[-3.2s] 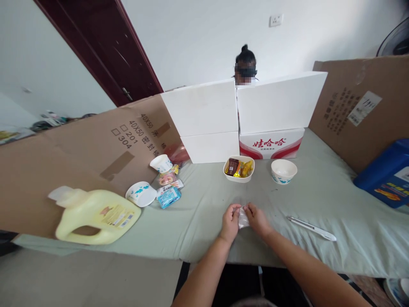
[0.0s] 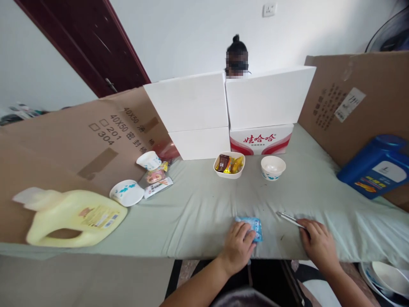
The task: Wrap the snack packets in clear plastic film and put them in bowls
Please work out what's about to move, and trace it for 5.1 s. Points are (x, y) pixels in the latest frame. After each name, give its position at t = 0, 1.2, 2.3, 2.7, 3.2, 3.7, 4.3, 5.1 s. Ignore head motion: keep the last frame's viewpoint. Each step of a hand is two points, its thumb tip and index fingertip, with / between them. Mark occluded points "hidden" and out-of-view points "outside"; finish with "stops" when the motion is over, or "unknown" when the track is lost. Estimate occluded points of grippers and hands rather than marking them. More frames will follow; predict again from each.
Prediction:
blue snack packet: (250, 229) (249, 230) (246, 228) (246, 228) (250, 227) (245, 226) (225, 155) (230, 162)
clear plastic film sheet: hidden (247, 229) (252, 227) (244, 237) (246, 224) (243, 232) (228, 230) (240, 230)
left hand: (253, 242)/(257, 234) (240, 229)/(242, 228) (231, 232)/(231, 217) (246, 271)/(243, 269) (247, 241)/(252, 223) (237, 235)/(246, 222) (223, 162)/(223, 154) (235, 246)/(237, 221)
right hand: (301, 228)/(298, 223) (294, 231)/(288, 226) (276, 232)/(274, 220) (271, 261)/(263, 267) (261, 247)/(255, 222) (256, 249)/(255, 221) (256, 248)/(255, 222) (256, 238)/(255, 225)

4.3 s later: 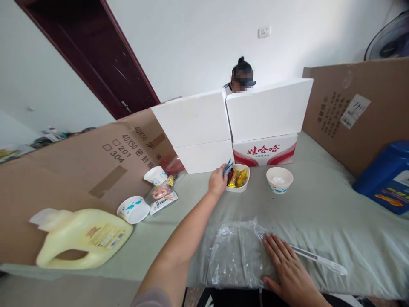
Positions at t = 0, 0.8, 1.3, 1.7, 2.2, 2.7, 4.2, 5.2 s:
blue snack packet: (228, 168) (234, 175) stops
clear plastic film sheet: (235, 252) (248, 252) (241, 243) (238, 244) (240, 247) (243, 256) (240, 232) (241, 230)
left hand: (227, 175)/(227, 167) (243, 270)/(244, 241) (239, 250)/(238, 226) (237, 241)/(235, 221) (223, 266)/(227, 247) (225, 286)/(225, 280) (213, 230)/(214, 217) (229, 230)/(233, 229)
right hand: (267, 274)/(264, 243) (266, 262)/(264, 246) (249, 243)/(248, 224) (242, 240)/(241, 223) (264, 257)/(262, 233) (286, 285)/(273, 285) (264, 217)/(263, 220) (269, 221)/(267, 221)

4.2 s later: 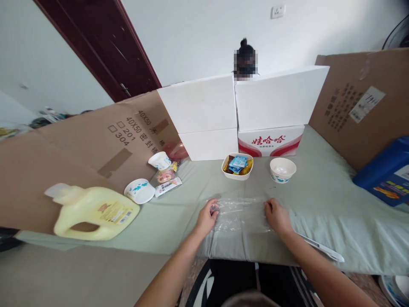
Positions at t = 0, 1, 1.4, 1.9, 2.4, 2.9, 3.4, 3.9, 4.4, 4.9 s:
left hand: (216, 212)/(217, 201) (231, 213)/(235, 212) (242, 225)/(247, 208) (233, 223)/(234, 205) (218, 231)/(222, 224) (211, 227)/(217, 229) (213, 209)/(216, 209) (222, 210)/(225, 205) (253, 241)/(250, 214) (257, 242)/(253, 222)
right hand: (265, 203)/(264, 206) (270, 207)/(267, 207) (273, 204)/(272, 205) (244, 221)/(244, 203) (247, 222)/(245, 205) (273, 240)/(265, 240) (266, 211)/(266, 213) (266, 212)/(266, 213) (272, 210)/(273, 204) (262, 223)/(265, 223)

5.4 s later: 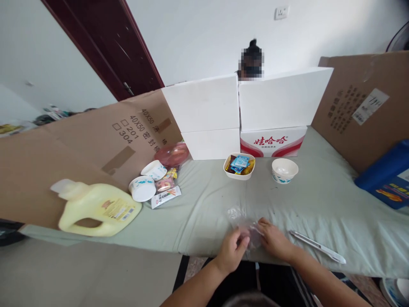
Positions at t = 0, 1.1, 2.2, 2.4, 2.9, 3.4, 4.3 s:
clear plastic film sheet: (248, 230) (242, 218) (235, 210) (236, 212) (238, 221) (244, 221) (240, 219)
left hand: (247, 237)/(249, 236) (239, 218)/(242, 217) (229, 217)/(230, 199) (229, 218)/(234, 201) (235, 210)/(234, 210) (232, 213)/(236, 211) (240, 222)/(239, 219)

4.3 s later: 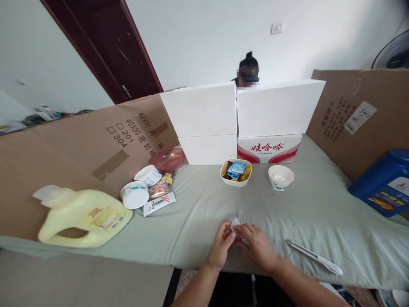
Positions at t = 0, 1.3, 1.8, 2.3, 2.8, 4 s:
blue snack packet: (236, 169) (236, 169) (236, 169) (236, 169) (236, 169) (324, 170)
white paper bowl with blue pattern: (281, 177) hidden (303, 182) (310, 177) (308, 143) (308, 143)
cream square bowl of snacks: (236, 173) (236, 173) (236, 173) (236, 173) (234, 173) (319, 172)
left hand: (236, 232)/(236, 228) (239, 235)/(239, 236) (242, 238)/(241, 237) (244, 247)/(247, 244) (242, 246)/(245, 244) (243, 243)/(245, 245)

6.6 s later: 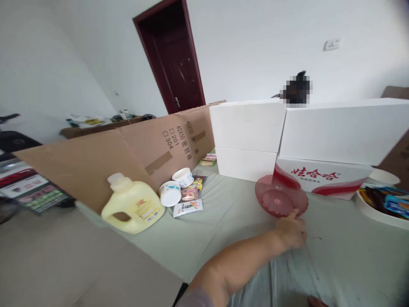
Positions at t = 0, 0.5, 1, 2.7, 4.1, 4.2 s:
white paper bowl with blue pattern: (183, 177) (211, 196) (259, 227) (373, 234) stops
long white snack packet: (188, 207) (188, 207) (188, 207) (207, 216) (286, 284) (286, 284)

